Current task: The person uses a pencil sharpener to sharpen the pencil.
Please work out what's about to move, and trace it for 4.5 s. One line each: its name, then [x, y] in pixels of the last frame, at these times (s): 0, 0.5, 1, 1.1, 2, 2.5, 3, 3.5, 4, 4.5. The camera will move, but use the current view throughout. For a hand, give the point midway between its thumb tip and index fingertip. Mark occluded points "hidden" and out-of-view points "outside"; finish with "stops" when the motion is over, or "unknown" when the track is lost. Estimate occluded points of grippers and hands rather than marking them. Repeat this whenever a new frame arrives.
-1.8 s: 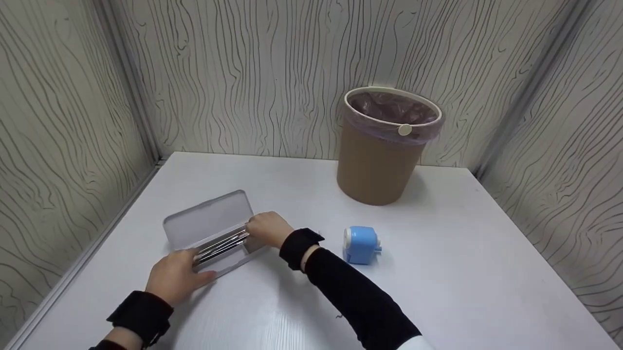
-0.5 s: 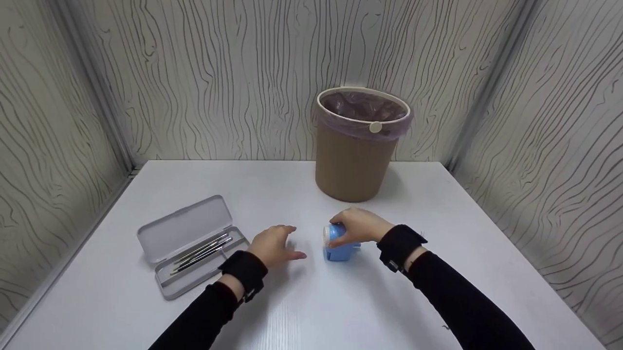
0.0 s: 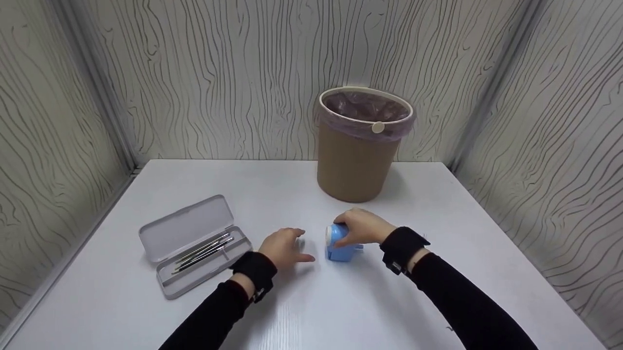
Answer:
blue hand-crank pencil sharpener: [341, 243] [335, 238] [334, 232] [335, 232] [322, 242] [322, 238] [319, 241] [319, 239] [316, 243] [315, 250]
left hand: [317, 255] [335, 251] [339, 247] [339, 247] [326, 257] [321, 251] [327, 250] [328, 251] [324, 251] [322, 257]
right hand: [342, 245] [342, 239] [342, 236] [342, 236] [335, 244] [334, 244] [331, 249] [329, 248] [335, 249] [332, 262]

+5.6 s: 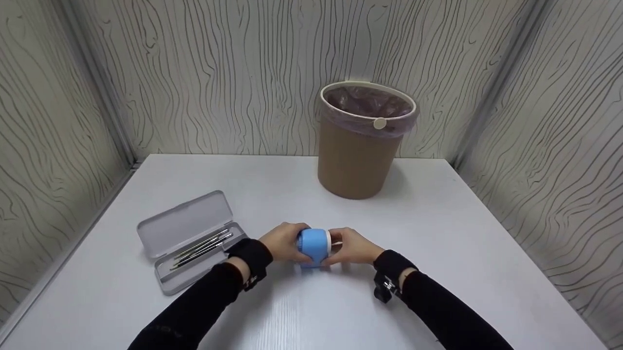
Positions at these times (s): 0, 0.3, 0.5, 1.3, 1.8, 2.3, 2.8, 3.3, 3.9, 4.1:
clear plastic shavings drawer: hidden hidden hidden hidden [332, 253] [345, 252] [362, 238] [384, 173] [400, 104] [401, 102]
right hand: [327, 261] [327, 263] [328, 263] [329, 264] [336, 262] [357, 261] [375, 246] [400, 182] [412, 117] [410, 116]

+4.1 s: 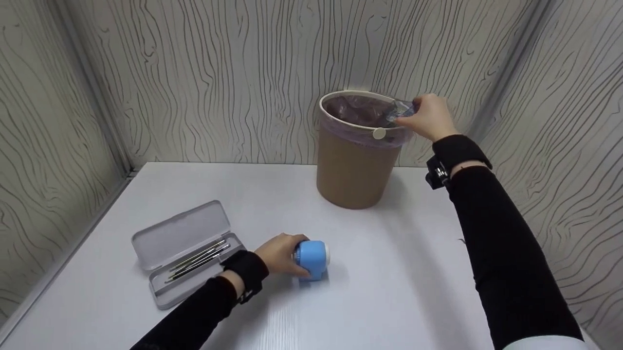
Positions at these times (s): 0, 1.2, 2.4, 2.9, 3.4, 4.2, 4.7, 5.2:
clear plastic shavings drawer: [400, 112] hidden [390, 111] [401, 114] [406, 128] [359, 237] [339, 268] [334, 266]
right hand: [410, 127] [382, 117] [407, 117] [413, 123] [419, 138] [375, 246] [353, 274] [346, 271]

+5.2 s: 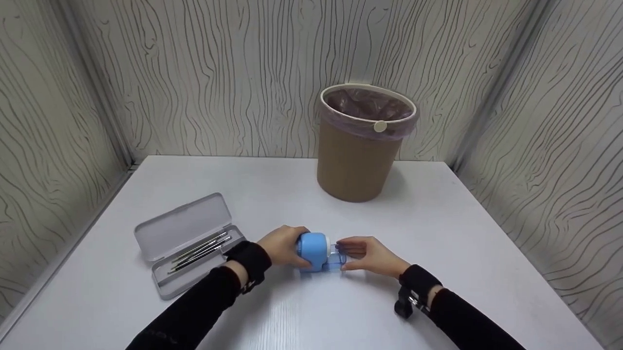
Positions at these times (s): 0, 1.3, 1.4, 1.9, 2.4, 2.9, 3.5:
blue hand-crank pencil sharpener: [312, 251] [313, 251] [313, 251] [313, 251] [314, 249] [340, 234] hidden
left hand: [320, 261] [319, 260] [319, 260] [320, 261] [320, 258] [307, 231] unknown
right hand: [346, 263] [328, 266] [328, 266] [326, 266] [324, 265] [353, 249] unknown

